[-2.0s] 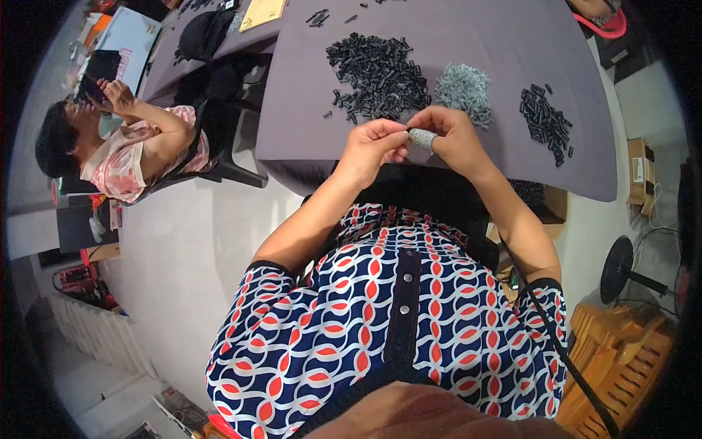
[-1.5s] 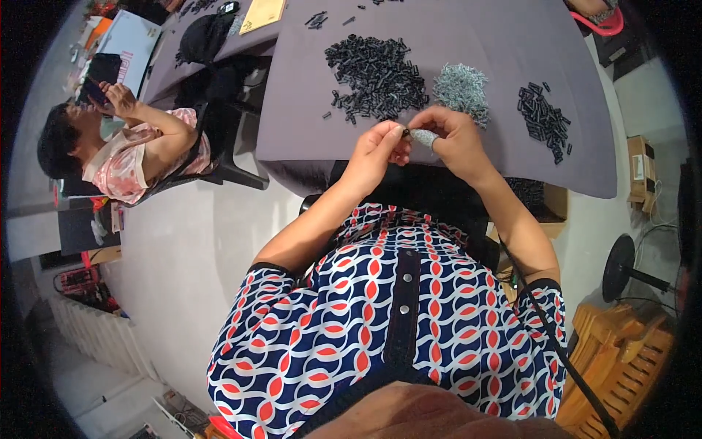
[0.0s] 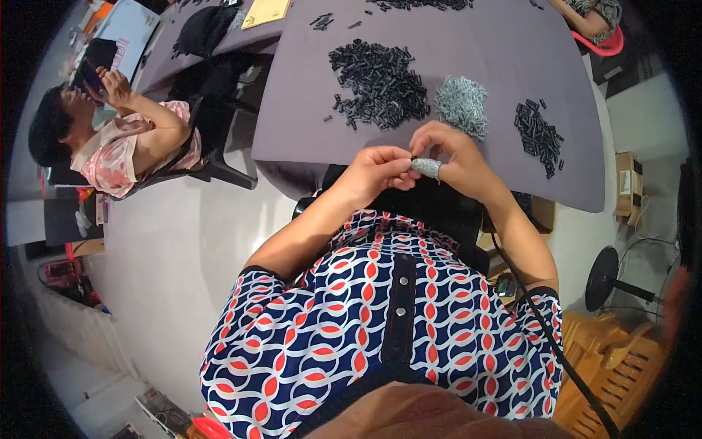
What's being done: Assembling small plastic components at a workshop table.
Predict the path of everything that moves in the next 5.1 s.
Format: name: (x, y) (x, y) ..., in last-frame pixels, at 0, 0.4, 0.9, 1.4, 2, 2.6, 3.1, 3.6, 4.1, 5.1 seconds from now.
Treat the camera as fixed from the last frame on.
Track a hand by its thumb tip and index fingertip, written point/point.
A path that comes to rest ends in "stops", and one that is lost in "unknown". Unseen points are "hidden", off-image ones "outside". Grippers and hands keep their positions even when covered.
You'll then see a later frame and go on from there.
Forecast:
short black plastic clip piece: (411, 160) (396, 152) (385, 149) (379, 157) (384, 152) (386, 139) (382, 135) (379, 136) (377, 137) (384, 135)
long black plastic clip piece: (355, 25) (355, 25) (355, 25) (339, 23) hidden hidden hidden hidden hidden hidden
left hand: (400, 152)/(410, 156) (390, 151)/(398, 149) (379, 148)/(385, 148) (373, 158)/(379, 155) (378, 155)/(385, 151) (378, 141)/(384, 138) (374, 139)/(380, 134) (371, 140)/(377, 132) (368, 140)/(375, 132) (377, 139)/(383, 134)
right hand: (418, 160)/(420, 150) (406, 150)/(404, 141) (378, 27)/(373, 22) (352, 24)/(346, 21) (386, 25)/(384, 22) (434, 120)/(425, 110) (435, 133)/(426, 119) (428, 125)/(422, 115) (427, 129)/(417, 116) (409, 135)/(404, 130)

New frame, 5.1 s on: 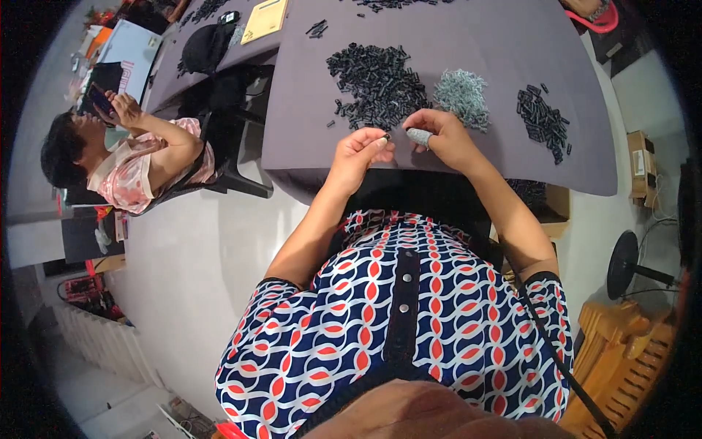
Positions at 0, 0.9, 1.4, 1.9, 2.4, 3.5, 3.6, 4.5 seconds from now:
short black plastic clip piece: (387, 136) (401, 146) (404, 143) (405, 140) (407, 146) hidden hidden (499, 90)
short black plastic clip piece: (330, 124) (330, 124) (330, 124) (330, 124) (330, 124) hidden hidden (337, 106)
left hand: (380, 140)/(386, 135) (394, 146)/(399, 148) (396, 145)/(402, 146) (397, 140)/(403, 139) (399, 143)/(410, 146) (332, 125)/(325, 116) (332, 123)/(327, 117) (334, 106)/(335, 99)
right hand: (411, 134)/(406, 129) (417, 148)/(410, 140) (421, 143)/(408, 121) (409, 149)/(409, 135) (410, 155)/(409, 142) (520, 113)/(522, 92) (524, 115)/(526, 91) (489, 135)/(482, 114)

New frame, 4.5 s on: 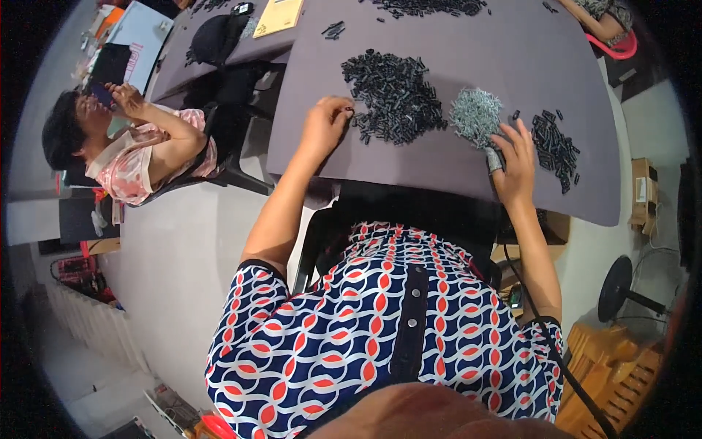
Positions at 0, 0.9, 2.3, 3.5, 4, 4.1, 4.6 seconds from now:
short black plastic clip piece: (350, 113) (378, 159) (422, 183) (359, 154) (369, 152) (382, 157) (410, 165)
small black plastic clip piece: hidden hidden hidden hidden hidden (391, 143) (413, 162)
left hand: (347, 113)/(348, 106) (378, 156)/(382, 152) (414, 181)/(420, 182) (354, 154)/(360, 152) (365, 155)/(372, 152) (377, 159)/(384, 157) (401, 165)/(406, 163)
right hand: (501, 159)/(497, 138) (452, 156)/(448, 133) (432, 191)/(432, 183) (388, 140)/(383, 137) (400, 143)/(392, 135) (402, 154)/(394, 142) (427, 167)/(417, 157)

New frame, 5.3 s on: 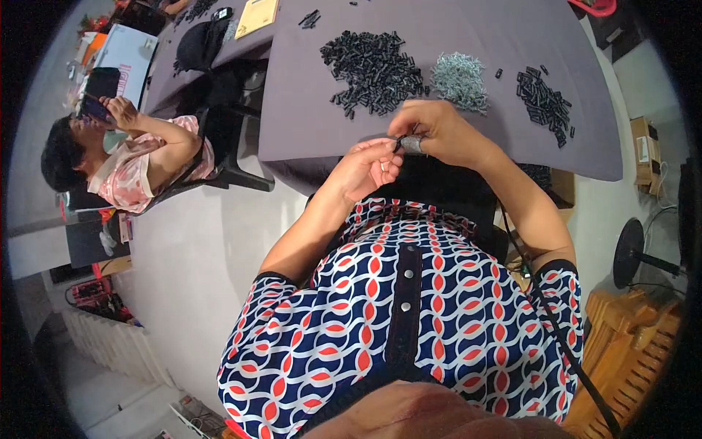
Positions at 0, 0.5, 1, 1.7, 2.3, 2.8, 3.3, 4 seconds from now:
small black plastic clip piece: (398, 139) (416, 123) (416, 123) (416, 123) (416, 123) (415, 121) (431, 103) (429, 107)
left hand: (389, 140)/(398, 145) (387, 139)/(395, 136) (386, 136)/(393, 134) (385, 136)/(392, 133) (384, 135)/(392, 134) (405, 121)/(410, 119) (424, 103)/(427, 103) (429, 110)/(430, 102)
right hand: (410, 139)/(397, 133) (431, 116)/(425, 102) (451, 114)/(439, 100) (445, 113)/(436, 101) (438, 108)/(430, 101) (441, 106)/(436, 101) (440, 105)/(437, 100) (439, 105)/(435, 107)

